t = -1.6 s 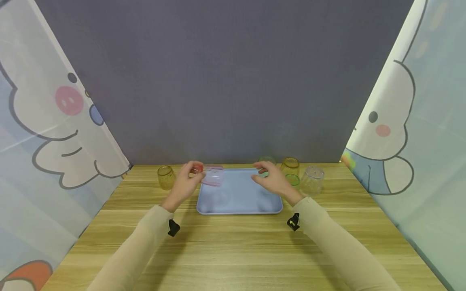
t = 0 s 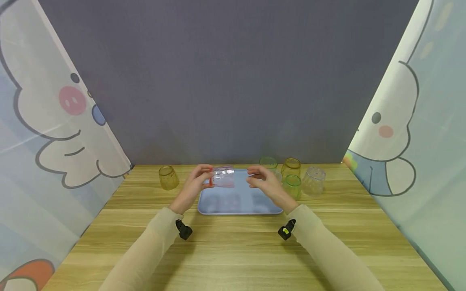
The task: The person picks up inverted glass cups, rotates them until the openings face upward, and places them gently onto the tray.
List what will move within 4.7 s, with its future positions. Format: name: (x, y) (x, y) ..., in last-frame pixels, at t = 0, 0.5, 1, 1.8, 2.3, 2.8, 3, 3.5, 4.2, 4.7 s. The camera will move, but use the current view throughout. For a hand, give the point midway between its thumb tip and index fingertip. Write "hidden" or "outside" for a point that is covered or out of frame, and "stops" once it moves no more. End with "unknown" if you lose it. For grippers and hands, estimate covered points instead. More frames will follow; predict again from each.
pink glass cup: (222, 177) (226, 178) (231, 179) (233, 180) (234, 180) (235, 184) (235, 186) (240, 187) (244, 187) (246, 187)
left hand: (211, 171) (214, 172) (218, 174) (221, 174) (217, 173) (213, 174) (210, 174) (199, 171) (189, 164) (181, 163)
right hand: (246, 176) (244, 175) (241, 175) (241, 175) (242, 174) (240, 179) (238, 181) (240, 184) (243, 186) (243, 187)

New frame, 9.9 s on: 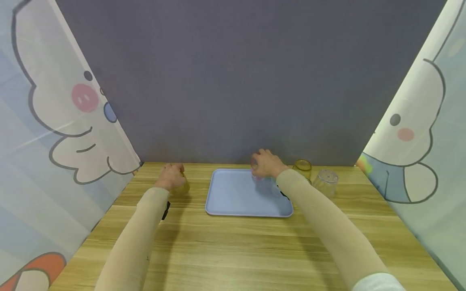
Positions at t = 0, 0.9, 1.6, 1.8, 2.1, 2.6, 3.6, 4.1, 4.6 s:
amber glass cup: (181, 184) (180, 185) (180, 185) (181, 184) (181, 184) (186, 183) (195, 179) (199, 178) (206, 179)
left hand: (179, 177) (178, 177) (178, 177) (178, 177) (179, 176) (183, 176) (193, 177) (195, 175) (198, 176)
right hand: (253, 167) (253, 169) (252, 168) (253, 167) (256, 166) (259, 169) (261, 180) (263, 183) (263, 184)

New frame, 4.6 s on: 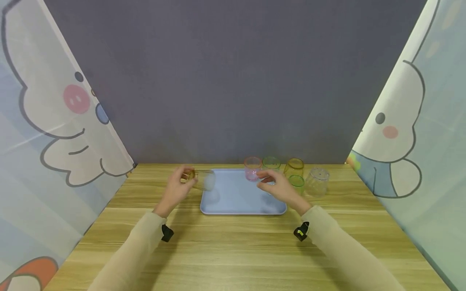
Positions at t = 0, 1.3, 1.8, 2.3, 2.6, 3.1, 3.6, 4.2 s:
amber glass cup: (200, 179) (218, 183) (227, 188) (233, 191) (234, 192) (237, 191) stops
left hand: (192, 176) (207, 179) (216, 183) (222, 186) (223, 187) (226, 187) (227, 187) (226, 192)
right hand: (257, 182) (252, 181) (250, 183) stops

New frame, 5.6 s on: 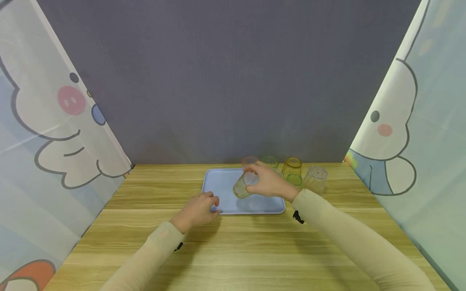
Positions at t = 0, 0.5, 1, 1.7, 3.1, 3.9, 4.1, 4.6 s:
right hand: (244, 181) (243, 180) (245, 178) (246, 176) (243, 177) (245, 175) (246, 175) (254, 177)

